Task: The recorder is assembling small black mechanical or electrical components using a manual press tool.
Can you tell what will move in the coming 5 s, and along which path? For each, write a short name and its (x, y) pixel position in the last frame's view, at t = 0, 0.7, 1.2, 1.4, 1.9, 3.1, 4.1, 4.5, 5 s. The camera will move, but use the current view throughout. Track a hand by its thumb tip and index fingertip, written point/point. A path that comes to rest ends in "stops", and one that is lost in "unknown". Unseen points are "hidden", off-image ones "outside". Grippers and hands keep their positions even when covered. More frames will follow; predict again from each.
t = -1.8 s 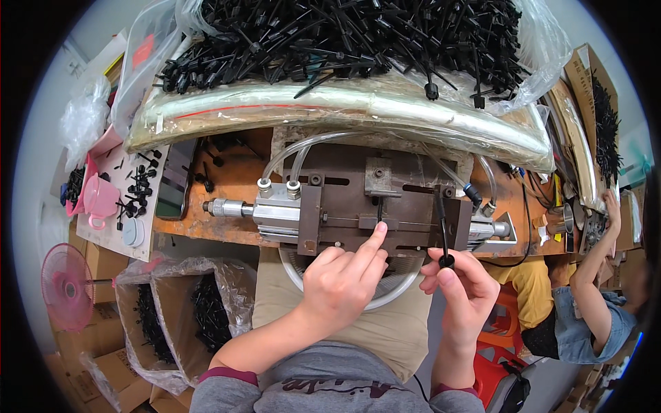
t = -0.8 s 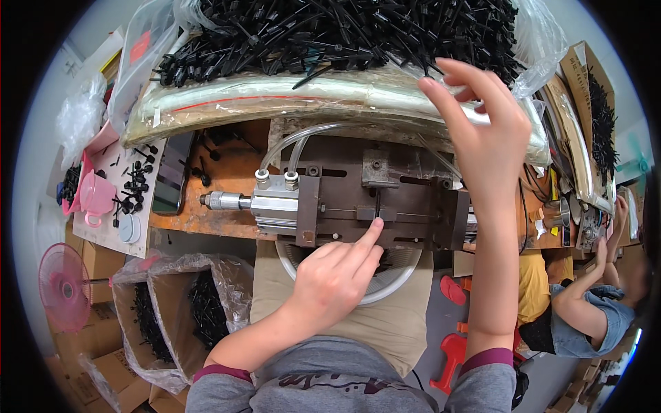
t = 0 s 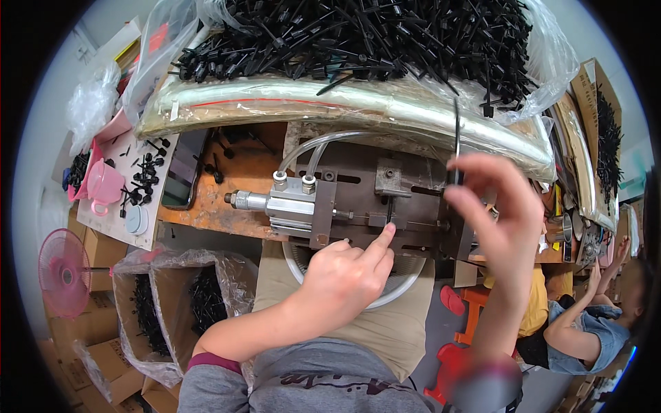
black plastic stem part: (456, 150) (388, 210) (398, 243) (391, 258) (380, 296) (316, 302) hidden hidden hidden
left hand: (380, 275)/(383, 258) (332, 69)/(327, 68) (372, 243)/(374, 216) (379, 286)/(382, 276) (368, 311)/(381, 311) (312, 310)/(312, 301) (188, 162)/(177, 150) (152, 187)/(148, 181) (206, 171)/(199, 168)
right hand: (451, 195)/(457, 163) (384, 271)/(383, 254) (388, 289)/(389, 273) (383, 306)/(383, 292) (400, 265)/(378, 255) outside (511, 160)/(509, 152) (510, 185)/(505, 173) (504, 213)/(499, 202)

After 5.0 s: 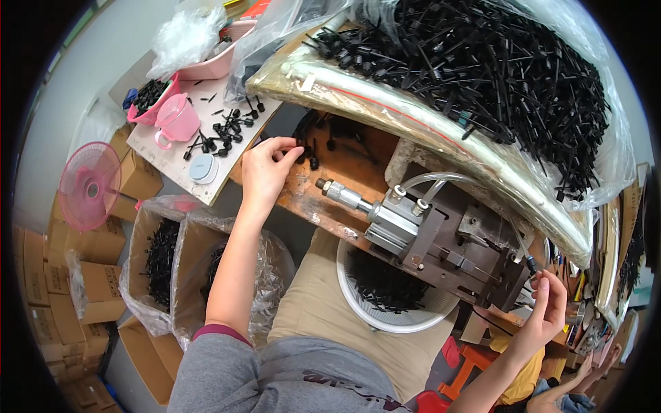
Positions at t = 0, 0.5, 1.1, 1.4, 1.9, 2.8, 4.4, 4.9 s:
black plastic stem part: (562, 190) (562, 190) (547, 175) (554, 202) (466, 242) (462, 251) hidden hidden
black plastic stem part: hidden hidden hidden hidden hidden (542, 185) (459, 251) hidden
black plastic stem part: hidden hidden hidden hidden hidden hidden (526, 112) (507, 178)
left hand: (299, 151)/(292, 145) (278, 158)/(265, 127) (427, 281)/(454, 262) (439, 284)/(465, 260) (439, 288)/(461, 266) (432, 300)/(442, 289) (526, 109)/(517, 99) (503, 216)/(517, 161)
right hand: (545, 283)/(544, 273) (564, 230)/(573, 222) (543, 176)/(550, 172) (535, 222)/(547, 212) (512, 218)/(519, 203) (531, 202)/(538, 186) (438, 299)/(447, 287) (494, 263)/(502, 255)

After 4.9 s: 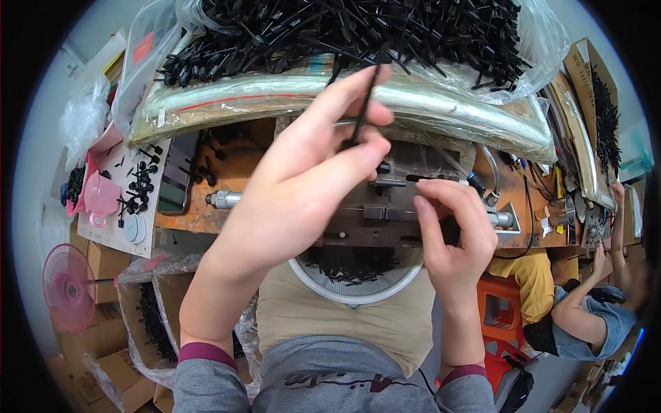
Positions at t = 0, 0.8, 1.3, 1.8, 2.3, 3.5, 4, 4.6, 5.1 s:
black plastic stem part: (367, 101) (380, 260) (380, 274) (380, 278) (377, 274) hidden (386, 201) (381, 209) hidden
black plastic stem part: (398, 180) (357, 169) (357, 169) (357, 169) (357, 169) hidden (469, 185) (428, 229) (383, 200)
left hand: (376, 147)/(381, 76) (361, 314)/(369, 294) (361, 323)/(365, 304) (361, 325)/(365, 307) (358, 321)/(364, 302) (375, 276)/(376, 260) (377, 261)/(381, 247) (387, 274)/(389, 243) (380, 73)/(356, 58)
right hand: (421, 201)/(424, 188) (400, 226)/(378, 224) (394, 247)/(386, 245) (394, 254)/(386, 252) (390, 252)/(382, 250) (372, 163)/(370, 158) (475, 203)/(483, 187) (410, 269)/(422, 250) (385, 260)/(384, 248)

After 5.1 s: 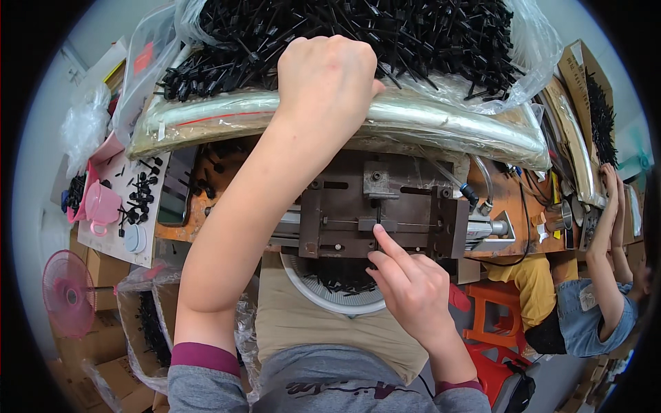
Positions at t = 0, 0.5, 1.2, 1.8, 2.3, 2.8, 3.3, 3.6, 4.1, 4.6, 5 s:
black plastic stem part: hidden (369, 115) (377, 214) (378, 210) (379, 211) (379, 213) (379, 215) (379, 212) (378, 222) hidden hidden
black plastic stem part: hidden hidden hidden (442, 66) (475, 79) (393, 216) (451, 224) (449, 236) (420, 265) (371, 218) (376, 210)
left hand: (374, 87)/(350, 72) (369, 157)/(367, 128) (370, 275)/(372, 260) (374, 270)/(374, 257) (375, 277)/(377, 261) (396, 278)/(397, 262) (373, 278)/(379, 259) (372, 273)/(376, 257) (388, 283)/(394, 257) (371, 282)/(375, 264) (369, 270)/(374, 257)
right hand: (381, 270)/(380, 259) (377, 271)/(384, 255) (399, 62)/(422, 51) (434, 80)/(442, 62) (481, 94)/(481, 81) (387, 251)/(393, 217) (434, 259)/(426, 234) (436, 268)/(428, 245) (412, 269)/(412, 257) (467, 124)/(469, 105) (459, 103)/(457, 90)

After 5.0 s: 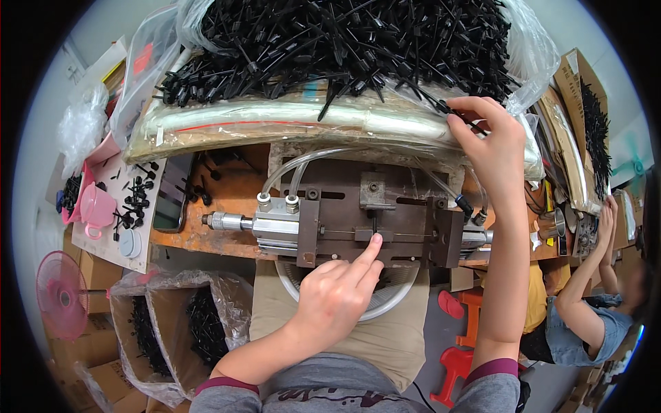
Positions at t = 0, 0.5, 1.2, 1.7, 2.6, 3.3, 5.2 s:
black plastic stem part: (374, 221) (373, 237) (386, 244) (375, 221) (374, 245) hidden hidden
black plastic stem part: (450, 109) (414, 251) (437, 278) (427, 279) (422, 279) (375, 224) hidden
left hand: (366, 279)/(371, 267) (404, 302)/(401, 257) (374, 310)/(380, 287) (371, 284)/(373, 267) (387, 320)/(396, 298) (373, 286)/(372, 272) (382, 329)/(392, 300)
right hand: (456, 116)/(455, 103) (409, 274)/(418, 253) (441, 268)/(429, 263) (423, 280)/(421, 262) (409, 277)/(422, 282) (356, 88)/(342, 83) (425, 88)/(432, 65)

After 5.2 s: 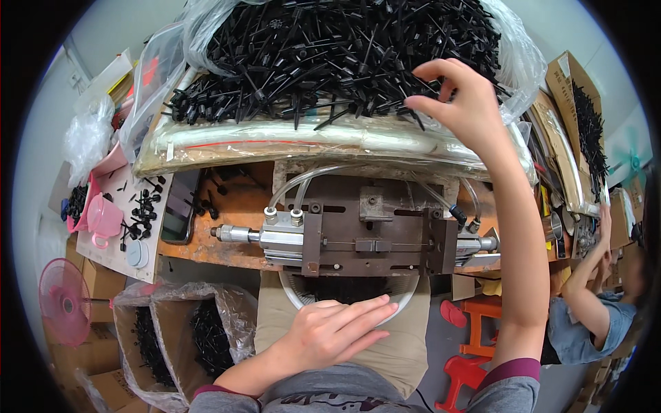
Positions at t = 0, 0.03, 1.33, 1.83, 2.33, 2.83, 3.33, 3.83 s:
black plastic stem part: hidden hidden (376, 261) (375, 235) (375, 234) (368, 283) (373, 248) (374, 234)
black plastic stem part: hidden hidden (408, 295) (438, 282) (420, 289) (401, 295) (376, 316) (387, 299)
black plastic stem part: hidden hidden (418, 297) (445, 289) (441, 305) (418, 310) (440, 291) (452, 278)
left hand: (383, 334)/(391, 305) (383, 333)/(392, 305) (366, 307)/(375, 287) (369, 291)/(373, 276) (368, 290)/(373, 275) (367, 321)/(361, 275) (366, 307)/(371, 289) (367, 290)/(371, 275)
right hand: (418, 105)/(425, 81) (411, 105)/(419, 78) (412, 277)/(407, 252) (424, 273)/(431, 264) (415, 282)/(423, 274) (393, 287)/(398, 291) (402, 289)/(432, 258) (416, 306)/(450, 280)

